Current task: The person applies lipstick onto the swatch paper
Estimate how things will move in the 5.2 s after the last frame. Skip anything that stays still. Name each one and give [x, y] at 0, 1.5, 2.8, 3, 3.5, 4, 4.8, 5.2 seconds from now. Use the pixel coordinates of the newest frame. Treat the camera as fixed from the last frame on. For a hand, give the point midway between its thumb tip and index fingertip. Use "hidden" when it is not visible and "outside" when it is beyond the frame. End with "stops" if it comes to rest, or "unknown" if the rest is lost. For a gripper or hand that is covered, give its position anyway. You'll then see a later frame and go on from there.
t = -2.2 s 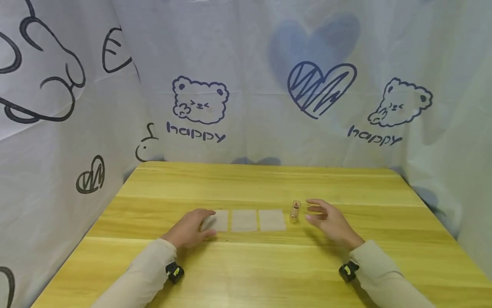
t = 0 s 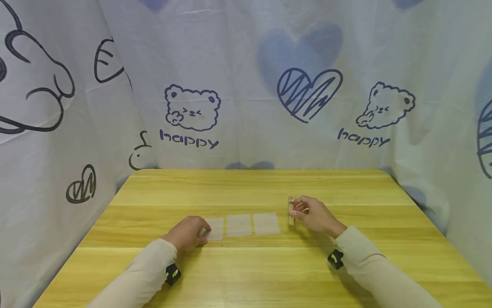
red lipstick in a metallic tube: [291, 214] [281, 215] [267, 221] [267, 222] [266, 223] [272, 220] [281, 218] [286, 215]
clear lipstick cap: [291, 204] [273, 212] [257, 220] [257, 222] [257, 223] [252, 221] [243, 223] [240, 225]
left hand: [210, 232] [248, 212] [259, 220] [258, 221] [257, 223] [249, 221] [243, 220] [239, 223]
right hand: [287, 207] [274, 210] [265, 217] [265, 218] [264, 219] [271, 217] [277, 213] [282, 213]

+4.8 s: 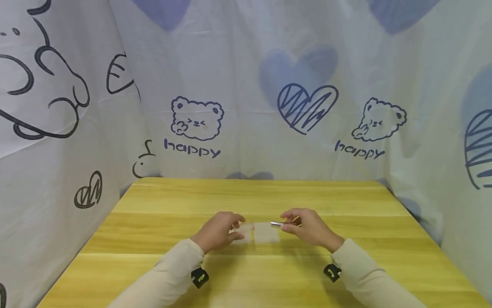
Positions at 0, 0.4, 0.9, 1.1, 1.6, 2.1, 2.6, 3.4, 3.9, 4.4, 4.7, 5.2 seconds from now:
red lipstick in a metallic tube: [281, 224] [286, 221] [293, 221] [295, 221] [301, 219] [306, 219] [310, 219] [310, 220] [310, 219] [307, 218] [304, 219] [294, 219]
clear lipstick cap: [244, 228] [241, 230] [238, 237] [233, 243] [227, 250] [226, 260] [226, 265] [225, 268] stops
left hand: [244, 226] [240, 229] [237, 236] [232, 244] [228, 250] [225, 260] [225, 266] [225, 267] [232, 260] [239, 247] [248, 240] [262, 223]
right hand: [277, 219] [282, 219] [289, 218] [290, 219] [295, 216] [300, 216] [303, 218] [302, 217] [302, 216] [300, 215] [297, 216] [291, 220]

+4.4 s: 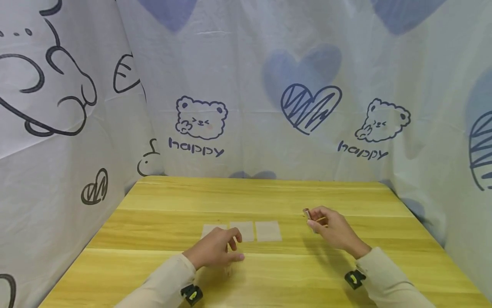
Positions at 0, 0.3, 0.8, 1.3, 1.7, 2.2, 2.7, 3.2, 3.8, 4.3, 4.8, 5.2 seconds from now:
red lipstick in a metallic tube: [310, 217] [307, 219] [297, 219] [285, 225] [279, 227] [278, 226] [278, 223] [278, 220] stops
left hand: [242, 245] [250, 238] [265, 222] [269, 218] [272, 217] [270, 214] [270, 212] stops
right hand: [303, 215] [300, 215] [294, 219] [282, 223] [277, 223] [274, 225] [275, 222] [276, 219] stops

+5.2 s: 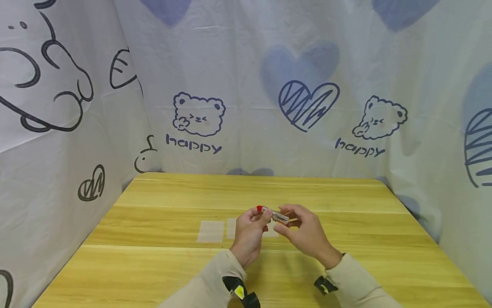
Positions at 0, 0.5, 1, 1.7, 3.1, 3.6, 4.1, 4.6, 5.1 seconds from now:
red lipstick in a metallic tube: [275, 216] [275, 215] [272, 210] [258, 211] [229, 217] [224, 217] [223, 219] stops
left hand: [268, 206] [268, 207] [256, 204] [221, 206] [207, 228] stops
right hand: [273, 214] [274, 213] [271, 210] [257, 210] [226, 215] [223, 214] stops

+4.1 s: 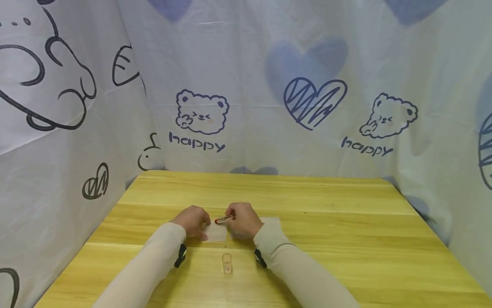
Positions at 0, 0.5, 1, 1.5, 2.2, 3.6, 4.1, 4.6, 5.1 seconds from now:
red lipstick in a metallic tube: [227, 218] [227, 219] [227, 221] [226, 223] [225, 227] [231, 222] [245, 215] [252, 213] [251, 216]
left hand: [209, 228] [209, 228] [209, 229] [209, 229] [209, 228] [210, 228] [224, 220] [236, 223] [236, 228]
right hand: [226, 215] [226, 216] [227, 217] [227, 220] [225, 225] [231, 220] [242, 213] [249, 211] [249, 212]

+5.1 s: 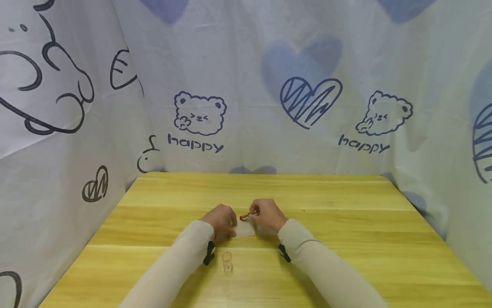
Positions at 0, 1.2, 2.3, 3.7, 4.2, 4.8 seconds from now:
red lipstick in a metallic tube: [250, 215] [250, 221] [250, 225] [273, 211] [274, 212] [275, 220]
left hand: [236, 227] [236, 227] [236, 227] [258, 230] stops
right hand: [248, 212] [248, 218] [250, 220] [270, 209] [271, 211] [274, 217]

